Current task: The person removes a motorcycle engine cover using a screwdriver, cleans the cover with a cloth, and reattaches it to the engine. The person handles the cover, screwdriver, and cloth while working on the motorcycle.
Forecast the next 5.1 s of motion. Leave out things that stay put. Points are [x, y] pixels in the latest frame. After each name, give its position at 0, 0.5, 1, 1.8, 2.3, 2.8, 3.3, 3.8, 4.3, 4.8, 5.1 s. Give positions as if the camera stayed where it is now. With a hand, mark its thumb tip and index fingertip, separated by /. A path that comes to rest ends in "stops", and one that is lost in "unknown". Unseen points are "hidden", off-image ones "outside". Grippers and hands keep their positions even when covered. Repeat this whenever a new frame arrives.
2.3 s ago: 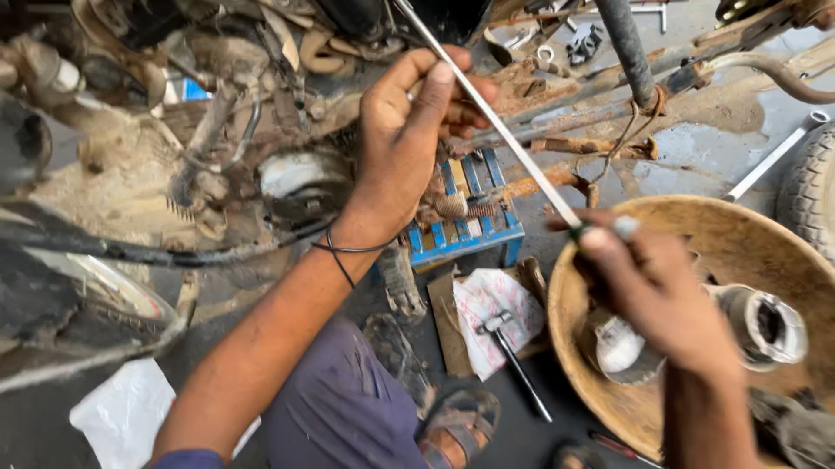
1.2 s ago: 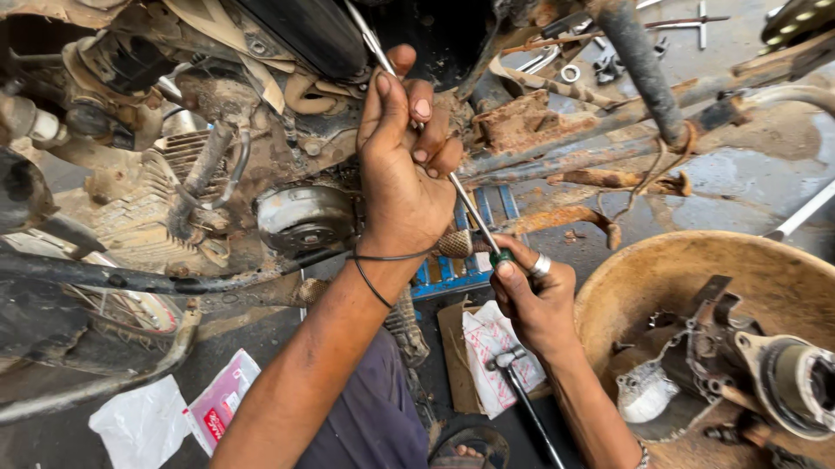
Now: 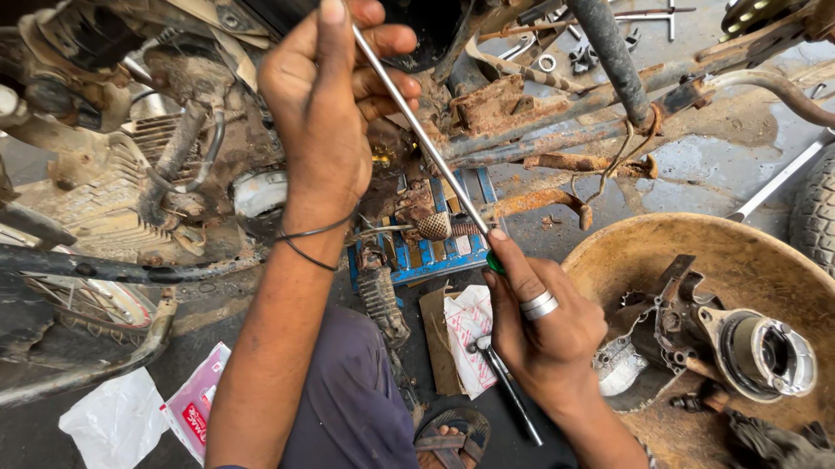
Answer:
long green-handled screwdriver: [425, 141] [490, 139] [524, 81] [425, 169] [431, 152] [430, 147] [411, 138] [498, 84] [457, 147] [444, 171] [437, 179]
left hand: [327, 8]/[378, 18] outside/[409, 9] [350, 4]/[430, 14] [352, 43]/[386, 40] [353, 38]/[389, 36] [355, 44]/[391, 41] [356, 44]/[384, 31] [376, 29]/[400, 4] [373, 14]/[405, 19] [367, 2]/[409, 18] [360, 2]/[401, 13]
right hand: [492, 260]/[497, 224] [569, 276]/[558, 195] [658, 216]/[648, 138] [482, 331]/[489, 261] [484, 282]/[492, 231] [492, 271]/[496, 227] [457, 243]/[469, 212] [578, 174]/[579, 130] [528, 260]/[530, 218] [499, 291]/[508, 250] [483, 300]/[492, 252]

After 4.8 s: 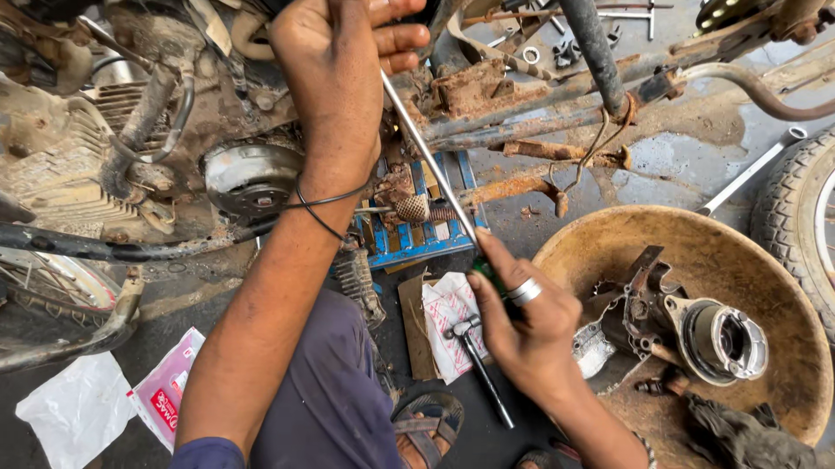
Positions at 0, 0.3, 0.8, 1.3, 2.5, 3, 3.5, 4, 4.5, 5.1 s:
long green-handled screwdriver: [424, 150] [417, 157] [411, 164] [390, 144] [770, 138] [762, 99] [423, 126] [416, 126] [410, 128] [470, 84]
left hand: outside outside outside [321, 5]/[379, 44] [374, 278]/[376, 272] [369, 271]/[372, 268] [389, 136]/[398, 124] [356, 17]/[381, 18] [343, 7]/[384, 16] outside
right hand: [476, 275]/[487, 232] [460, 282]/[470, 233] [447, 279]/[457, 227] [433, 273]/[440, 226] [701, 194]/[730, 164] [668, 202]/[694, 165] [483, 256]/[489, 224] [472, 250]/[478, 212] [466, 258]/[470, 204] [548, 180]/[548, 141]

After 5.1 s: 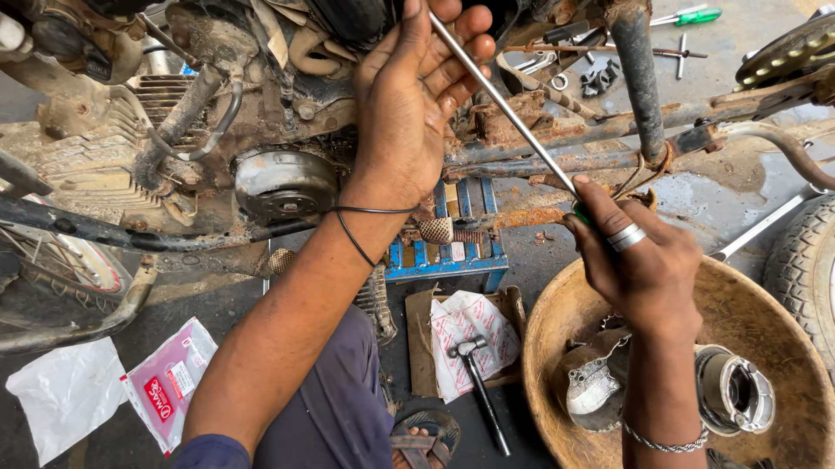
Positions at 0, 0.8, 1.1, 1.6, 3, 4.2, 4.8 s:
long green-handled screwdriver: [509, 113] [440, 154] [436, 154] [433, 147] [443, 160] [478, 140] [477, 116]
left hand: [406, 11]/[454, 13] outside/[445, 21] outside/[451, 26] [393, 20]/[442, 18] [391, 74]/[421, 135] outside/[475, 55] outside/[463, 5]
right hand: [573, 216]/[579, 179] [469, 268]/[484, 237] [460, 262]/[476, 234] [464, 271]/[479, 241] [463, 253]/[470, 236] [535, 264]/[544, 237] [525, 213]/[545, 187]

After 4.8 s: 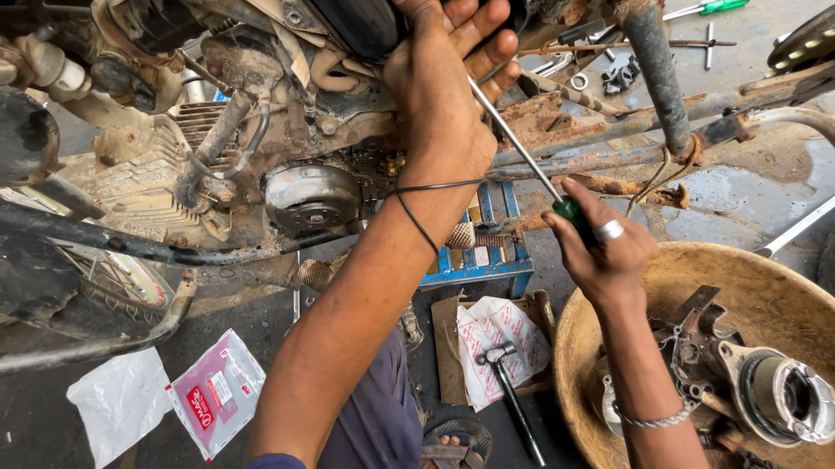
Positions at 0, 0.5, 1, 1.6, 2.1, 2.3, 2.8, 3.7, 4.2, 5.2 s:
long green-handled screwdriver: [496, 117] [502, 145] [520, 141] [501, 73] [484, 156] [474, 160] [463, 171] [474, 146] [512, 193] [502, 372]
left hand: outside/[477, 10] [410, 10]/[510, 43] outside/[479, 44] outside [392, 47]/[471, 64] [392, 35]/[465, 57] [386, 35]/[452, 67] [392, 2]/[458, 54] [503, 170]/[518, 171] outside/[302, 464]
right hand: [549, 212]/[569, 185] [554, 252]/[577, 219] [557, 213]/[574, 187] [542, 158]/[550, 136] [543, 278]/[553, 239] [514, 272]/[526, 230] [499, 287]/[510, 245] [524, 253]/[534, 218] [548, 281]/[560, 276] [533, 402]/[540, 395]

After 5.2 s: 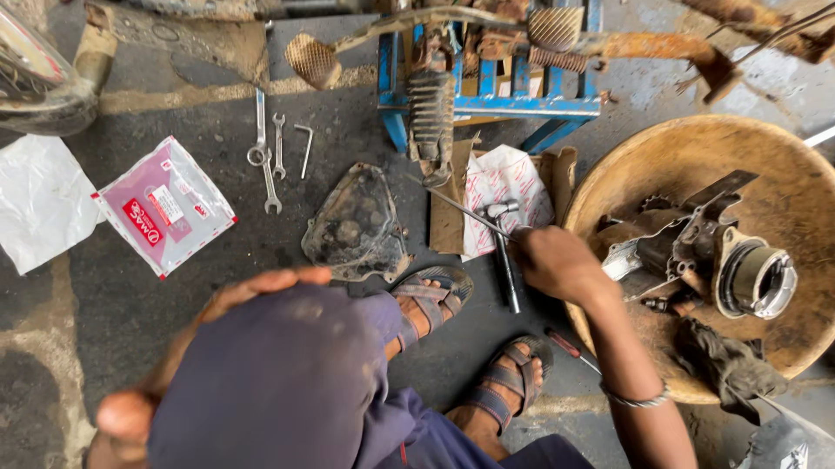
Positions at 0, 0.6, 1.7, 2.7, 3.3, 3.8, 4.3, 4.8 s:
long green-handled screwdriver: [493, 227] [439, 229] [447, 235] [432, 242] [439, 244] [423, 235] stops
dusty black engine cover: [355, 225] [365, 221] [232, 176] [237, 308] [181, 302] [301, 257] [388, 253] [510, 266]
dirty olive-grey cloth: [724, 366] [724, 366] [724, 366] [724, 366] [724, 366] [724, 366] [724, 366] [737, 388]
left hand: [105, 415]/[301, 292] [382, 248]/[330, 172] [266, 240]/[179, 188] [281, 286]/[178, 272] [174, 276]/[237, 243] [271, 227]/[336, 210] [313, 220]/[372, 211] [406, 229]/[403, 203]
right hand: [518, 258]/[523, 252] [460, 253]/[467, 245] [467, 265]/[477, 265] [463, 258]/[481, 259] [474, 262]/[484, 260] [447, 257]/[466, 259] [440, 245]/[439, 221] [662, 299]/[670, 265]

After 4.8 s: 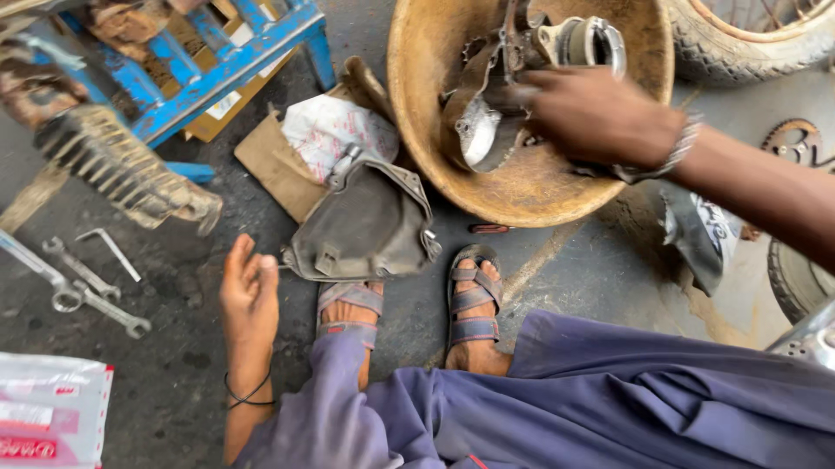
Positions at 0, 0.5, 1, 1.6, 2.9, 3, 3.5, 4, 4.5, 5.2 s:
dusty black engine cover: [363, 224] [363, 224] [363, 224] [363, 226] [386, 233] [383, 234] [385, 229] [381, 242] [399, 237] [401, 238]
dirty olive-grey cloth: [625, 157] [645, 167] [457, 68] [413, 223] [454, 327] [476, 304] [351, 267] [429, 274] [372, 283] [355, 252]
left hand: [268, 248]/[250, 223] [255, 199]/[342, 165] [454, 212]/[467, 175] [327, 220]/[323, 201] [351, 230]/[343, 215] [345, 231]/[336, 214] [297, 216]/[323, 197] [281, 217]/[331, 195] [253, 233]/[310, 183] [278, 203]/[338, 170]
right hand: [526, 131]/[513, 95] [620, 175]/[648, 160] [502, 68]/[504, 94] [406, 228]/[420, 197] [430, 317]/[416, 325] [446, 302]/[447, 297] [350, 290]/[333, 252] [422, 237]/[397, 241] [373, 282]/[366, 275] [365, 302]/[346, 287]

